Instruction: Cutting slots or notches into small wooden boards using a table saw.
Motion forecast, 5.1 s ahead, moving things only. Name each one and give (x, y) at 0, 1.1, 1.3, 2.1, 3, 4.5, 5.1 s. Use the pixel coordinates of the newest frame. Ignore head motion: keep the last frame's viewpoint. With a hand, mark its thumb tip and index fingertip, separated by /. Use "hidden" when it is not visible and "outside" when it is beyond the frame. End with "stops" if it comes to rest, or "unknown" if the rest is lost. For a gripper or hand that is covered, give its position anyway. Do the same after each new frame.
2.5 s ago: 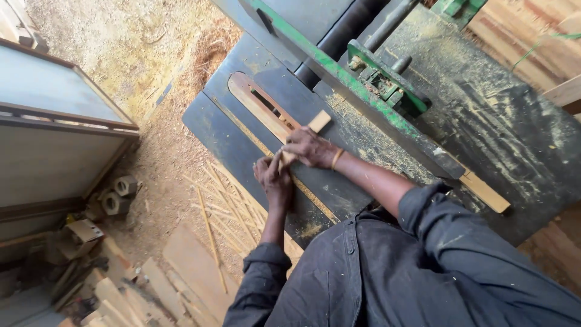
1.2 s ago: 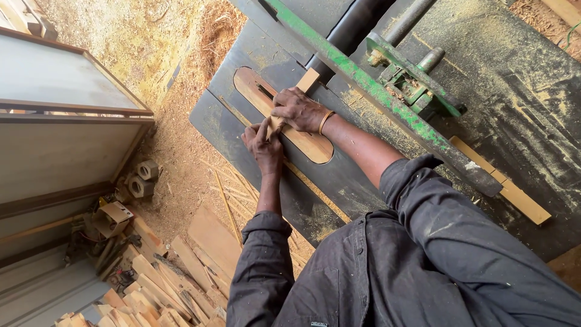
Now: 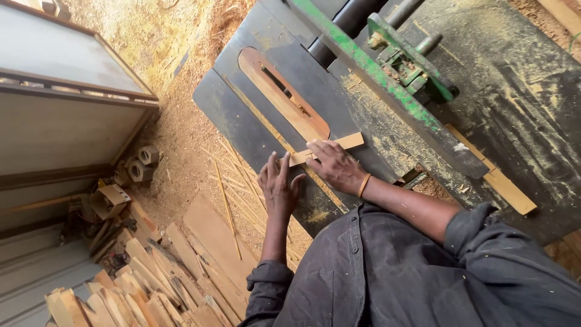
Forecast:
small notched wooden board: (320, 151) (292, 102) (290, 98) (278, 82) (425, 196) hidden hidden
small notched wooden board: (491, 171) (491, 171) (491, 171) (491, 171) (491, 171) (556, 250) (375, 151)
left hand: (301, 176)/(286, 154) (272, 131)/(267, 120) (274, 127)/(266, 117) (261, 113)/(253, 103) (360, 179)/(363, 162) (531, 238)/(571, 235) (360, 169)/(361, 147)
right hand: (317, 166)/(310, 157) (281, 122)/(280, 110) (280, 119)/(278, 107) (266, 106)/(265, 93) (415, 201)/(423, 190) (475, 252)/(474, 248) (441, 215)/(440, 208)

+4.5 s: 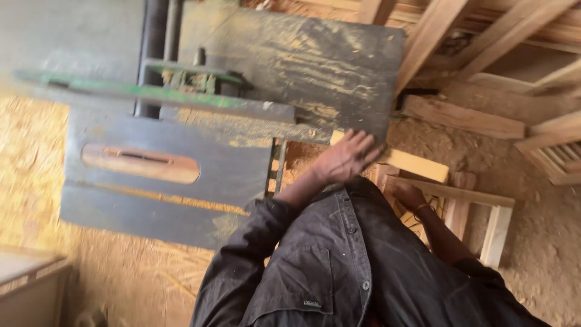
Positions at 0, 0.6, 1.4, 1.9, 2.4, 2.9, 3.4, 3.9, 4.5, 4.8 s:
small notched wooden board: (389, 156) (238, 174) (173, 161) (157, 150) (152, 148) (139, 147) (185, 180) (197, 178) (170, 153) (165, 149)
left hand: (367, 160)/(382, 141) (235, 194)/(223, 178) (176, 188)/(163, 183) (160, 175)/(148, 171) (155, 173)/(142, 169) (145, 173)/(133, 170) (212, 209)/(186, 201) (208, 202)/(190, 199) (166, 183)/(156, 177) (164, 182)/(154, 174)
right hand: (390, 190)/(389, 187) (304, 187)/(302, 182) (172, 181)/(167, 178) (157, 170)/(154, 165) (149, 170)/(148, 163) (138, 168)/(138, 162) (190, 192)/(181, 187) (204, 195)/(190, 190) (171, 173)/(160, 168) (166, 171)/(155, 165)

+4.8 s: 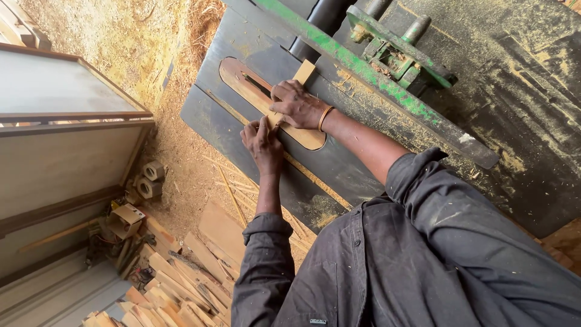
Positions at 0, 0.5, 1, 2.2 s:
small notched wooden board: (288, 97) (283, 94) (276, 88) (544, 252)
left hand: (271, 129)/(266, 117) (268, 125)/(262, 114) (262, 119)/(255, 109) (444, 169)/(464, 161)
right hand: (280, 121)/(273, 111) (275, 120)/(270, 109) (269, 114)/(262, 103) (549, 253)/(539, 255)

